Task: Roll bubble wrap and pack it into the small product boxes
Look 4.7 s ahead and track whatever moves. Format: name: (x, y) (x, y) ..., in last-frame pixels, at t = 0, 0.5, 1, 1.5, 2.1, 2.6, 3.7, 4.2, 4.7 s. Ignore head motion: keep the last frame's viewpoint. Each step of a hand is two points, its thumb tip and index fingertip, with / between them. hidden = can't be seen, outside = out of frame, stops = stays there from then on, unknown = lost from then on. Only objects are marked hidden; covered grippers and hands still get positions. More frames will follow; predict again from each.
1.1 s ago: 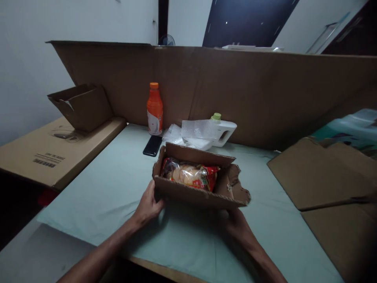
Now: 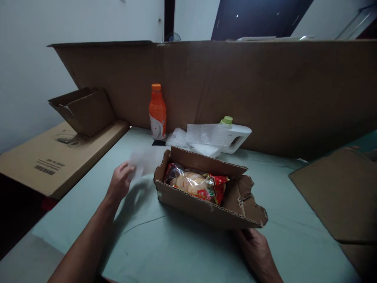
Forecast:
bubble wrap strip: (143, 161) (154, 204) outside (178, 237) (176, 237) (170, 231) (171, 250) (169, 278) (170, 258)
right hand: (230, 223)/(228, 225) outside/(204, 262) (216, 276)/(212, 246) (245, 245)/(252, 224) (237, 240)/(232, 227) (227, 269)/(224, 249) (201, 252)/(201, 252) outside/(188, 254) (222, 220)/(229, 210)

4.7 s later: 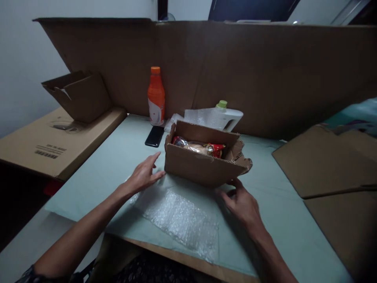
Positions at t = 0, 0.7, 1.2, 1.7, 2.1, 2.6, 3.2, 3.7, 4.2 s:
bubble wrap strip: (176, 217) (172, 213) (176, 226) (191, 227) (192, 237) (190, 216) (188, 209) (191, 205) (191, 210)
left hand: (162, 172)/(161, 155) (140, 182)/(136, 171) (151, 176)/(157, 170) (157, 238)/(180, 223) (181, 265)/(196, 252) (181, 226)/(180, 200) (185, 241)/(182, 208) (182, 219)/(185, 198) (181, 223)/(189, 205)
right hand: (217, 188)/(224, 181) (192, 208)/(192, 200) (195, 225)/(195, 203) (207, 242)/(205, 217) (211, 245)/(205, 225) (221, 263)/(216, 244) (209, 248)/(197, 245) (205, 237)/(201, 227) (202, 230)/(197, 219)

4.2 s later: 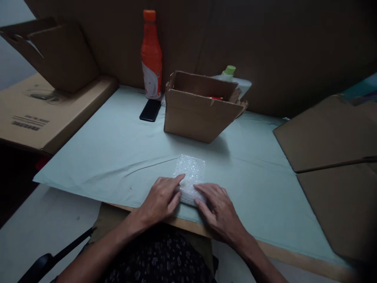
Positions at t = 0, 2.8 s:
cardboard box with red snack bag: (201, 107) (202, 155)
bubble wrap strip: (189, 181) (225, 168)
left hand: (178, 193)/(187, 176) (165, 162)/(177, 163)
right hand: (198, 199)/(194, 189) (229, 161)/(237, 169)

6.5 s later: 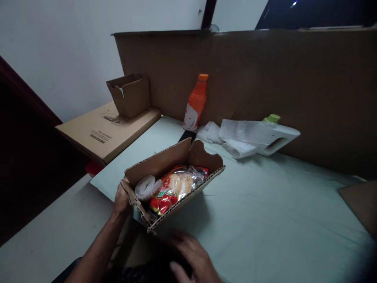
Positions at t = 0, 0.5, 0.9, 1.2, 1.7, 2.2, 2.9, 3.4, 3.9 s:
cardboard box with red snack bag: hidden (172, 176) (145, 109) (146, 98) (149, 104) stops
cardboard box with white product carton: outside outside outside outside outside outside outside (237, 208) (216, 170)
right hand: (177, 262)/(170, 235) (199, 188)/(203, 173) (181, 167)/(183, 154) (180, 172)/(178, 165) (180, 170)/(175, 167) (211, 213)/(208, 206) outside outside/(365, 261) (265, 215)/(259, 197)

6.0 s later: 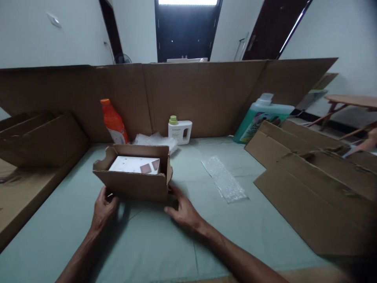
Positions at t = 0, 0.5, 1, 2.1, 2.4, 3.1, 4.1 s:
cardboard box with white product carton: (135, 175) (137, 177) hidden (153, 163) (153, 163) (153, 163) (106, 190)
bubble wrap strip: hidden (166, 144) (189, 165) (192, 199) (168, 217) (164, 234) (158, 216)
right hand: (167, 209)/(165, 183) (176, 152)/(170, 147) (198, 177)/(193, 174) (198, 179)/(196, 180) (179, 245)/(174, 244) (187, 232)/(181, 225) (169, 177)/(164, 173)

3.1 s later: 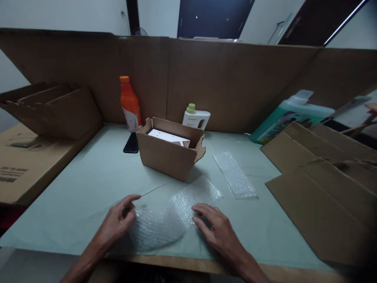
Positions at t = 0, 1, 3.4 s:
cardboard box with white product carton: (170, 149) (122, 168) (122, 170)
bubble wrap strip: (174, 216) (169, 200) (169, 200)
bubble wrap strip: hidden (182, 135) (194, 136)
left hand: (137, 212)/(140, 200) (108, 190)/(100, 184) (110, 193)/(107, 194)
right hand: (196, 218)/(190, 211) (181, 165)/(176, 161) (184, 144)/(186, 141)

